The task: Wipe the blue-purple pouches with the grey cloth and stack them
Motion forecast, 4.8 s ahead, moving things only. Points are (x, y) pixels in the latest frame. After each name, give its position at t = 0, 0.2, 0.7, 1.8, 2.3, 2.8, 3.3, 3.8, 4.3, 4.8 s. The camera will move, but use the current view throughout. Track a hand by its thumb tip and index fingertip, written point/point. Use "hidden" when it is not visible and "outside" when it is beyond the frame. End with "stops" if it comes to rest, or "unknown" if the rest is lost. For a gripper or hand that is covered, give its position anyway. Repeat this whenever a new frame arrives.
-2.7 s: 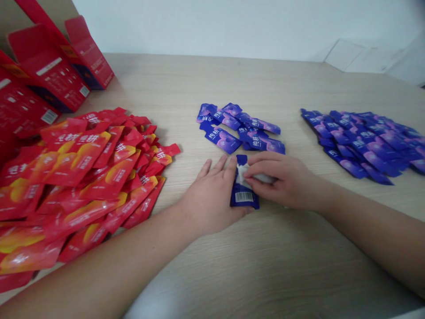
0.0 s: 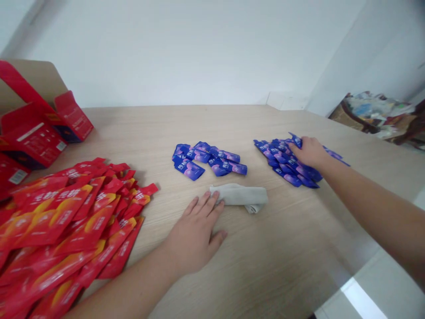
grey cloth: (242, 196) (242, 196) (242, 196) (242, 196) (217, 203) (225, 185) (210, 207) (216, 210) (216, 197) (208, 211)
blue-purple pouch: (296, 143) (300, 153) hidden hidden hidden hidden hidden hidden hidden hidden
blue-purple pouch: (228, 156) (228, 156) (228, 156) (216, 197) (203, 200) (213, 214) (214, 213) (215, 219) (217, 218) (216, 215)
left hand: (223, 232)/(224, 203) (223, 233)/(224, 203) (229, 235)/(226, 206) (230, 229)/(188, 173) (202, 197)/(190, 175) (229, 236)/(208, 190) (229, 232)/(203, 187) (216, 245)/(208, 182) (216, 242)/(212, 185) (219, 237)/(211, 184)
right hand: (286, 145)/(294, 143) (283, 154)/(296, 149) (221, 167)/(221, 150) unknown

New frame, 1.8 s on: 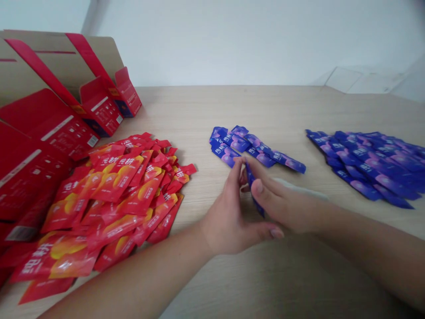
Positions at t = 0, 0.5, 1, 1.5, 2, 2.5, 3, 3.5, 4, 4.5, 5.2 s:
grey cloth: (302, 191) (259, 195) (273, 178) (250, 198) (257, 203) (256, 189) (248, 203) (260, 183) (249, 205) (258, 184) (257, 187)
blue-purple pouch: (254, 188) (237, 188) (245, 205) (246, 203) (249, 211) (250, 210) (250, 206) (248, 198) stops
left hand: (280, 231)/(236, 157) (243, 186)/(231, 160) (270, 235)/(247, 179) (271, 231)/(242, 175) (254, 240)/(250, 171) (254, 237)/(255, 175) (259, 233)/(255, 173) (258, 227)/(245, 171) (257, 225)/(249, 175) (255, 221)/(248, 175) (255, 221)/(247, 174)

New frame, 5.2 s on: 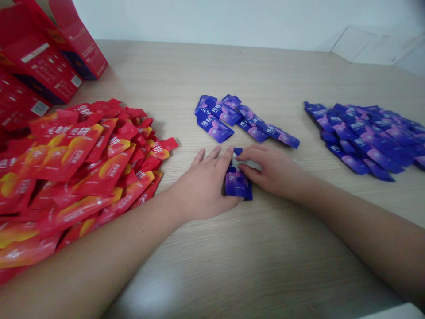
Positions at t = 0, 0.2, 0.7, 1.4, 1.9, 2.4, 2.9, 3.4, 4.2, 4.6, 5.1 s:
grey cloth: (246, 164) (250, 159) (240, 175) (244, 175) (247, 178) (245, 167) (249, 179) (248, 161) (242, 172) (250, 160) (245, 170)
left hand: (240, 198)/(235, 150) (241, 198)/(234, 150) (242, 198)/(235, 152) (249, 197)/(235, 151) (240, 191)/(238, 147) (242, 196)/(236, 144) (241, 197)/(236, 145) (242, 197)/(236, 145) (242, 200)/(236, 152) (242, 207)/(236, 151) (244, 205)/(236, 151)
right hand: (241, 167)/(235, 164) (243, 163)/(239, 156) (237, 179)/(234, 178) (240, 180)/(235, 174) (240, 183)/(235, 177) (239, 171)/(236, 167) (244, 183)/(239, 176) (242, 163)/(237, 160) (238, 175)/(232, 173) (243, 165)/(239, 159) (239, 174)/(233, 171)

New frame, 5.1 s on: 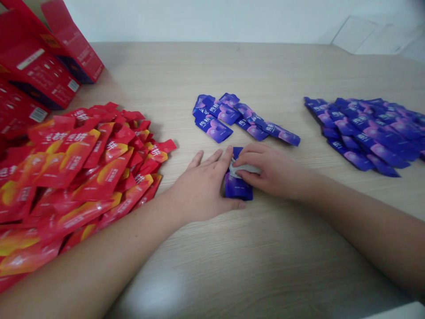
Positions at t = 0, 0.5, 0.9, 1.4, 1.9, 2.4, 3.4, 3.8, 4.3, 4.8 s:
grey cloth: (244, 169) (246, 164) (250, 166) (245, 163) (246, 182) (242, 172) (240, 176) (248, 150) (239, 168) (254, 162)
left hand: (245, 205)/(236, 150) (245, 187)/(235, 151) (242, 196)/(235, 152) stops
right hand: (239, 174)/(233, 171) (240, 166)/(235, 162) (242, 173)/(236, 166) (240, 166)/(234, 162) (243, 186)/(236, 179) (237, 175)/(230, 171) (236, 178)/(229, 174) (250, 158)/(243, 154) (242, 180)/(237, 181) (250, 167)/(240, 164)

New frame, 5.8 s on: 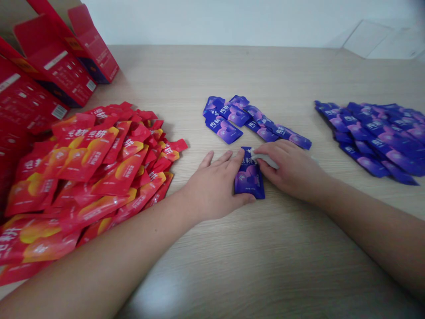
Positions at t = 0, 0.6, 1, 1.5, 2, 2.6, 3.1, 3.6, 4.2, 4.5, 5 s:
grey cloth: (262, 158) (247, 164) (259, 179) (257, 149) (272, 142) (288, 147) (280, 156) (262, 175) (257, 205) (256, 186) (267, 180)
blue-purple pouch: (249, 176) (248, 178) (247, 177) (248, 174) (248, 153) (257, 181) (254, 188) (253, 191) (251, 186) (254, 191) (254, 191)
left hand: (254, 197)/(246, 151) (254, 197)/(246, 151) (254, 198)/(247, 153) (251, 198)/(244, 149) (236, 184)/(251, 161) (262, 205)/(259, 182) (261, 209)/(255, 164) (258, 212)/(249, 156) (259, 224)/(251, 159) stops
right hand: (257, 163)/(251, 156) (253, 171)/(245, 172) (255, 181)/(246, 176) (257, 152)/(251, 150) (265, 141)/(260, 135) (272, 141)/(268, 133) (266, 156)/(261, 146) (253, 180)/(246, 181) (260, 210)/(255, 214) (254, 188)/(250, 192) (261, 188)/(256, 183)

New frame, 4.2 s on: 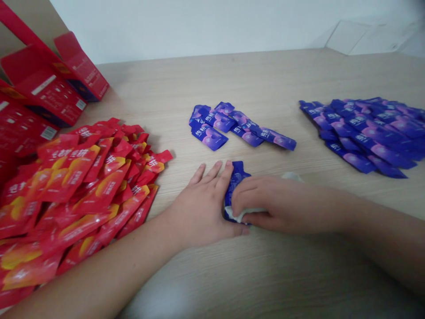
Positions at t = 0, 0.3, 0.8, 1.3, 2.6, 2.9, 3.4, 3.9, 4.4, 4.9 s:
grey cloth: (242, 213) (241, 193) (249, 186) (244, 180) (261, 167) (273, 195) stops
blue-purple pouch: (236, 192) (240, 198) (241, 198) (241, 197) (220, 162) (240, 163) (374, 89) (379, 117) hidden hidden
left hand: (247, 232)/(236, 166) (247, 231)/(235, 165) (246, 230)/(234, 165) (247, 229)/(233, 163) (212, 170)/(227, 159) (234, 194)/(238, 158) (247, 228)/(260, 191) (249, 230)/(260, 190) (253, 232)/(262, 192) (253, 230)/(261, 191)
right hand: (244, 217)/(238, 223) (239, 195)/(235, 200) (243, 195)/(238, 190) (237, 182)/(232, 183) (252, 158)/(250, 160) (238, 203)/(225, 159) (354, 103)/(358, 76) (352, 121)/(355, 115) (217, 131)/(215, 102) (224, 131)/(217, 119)

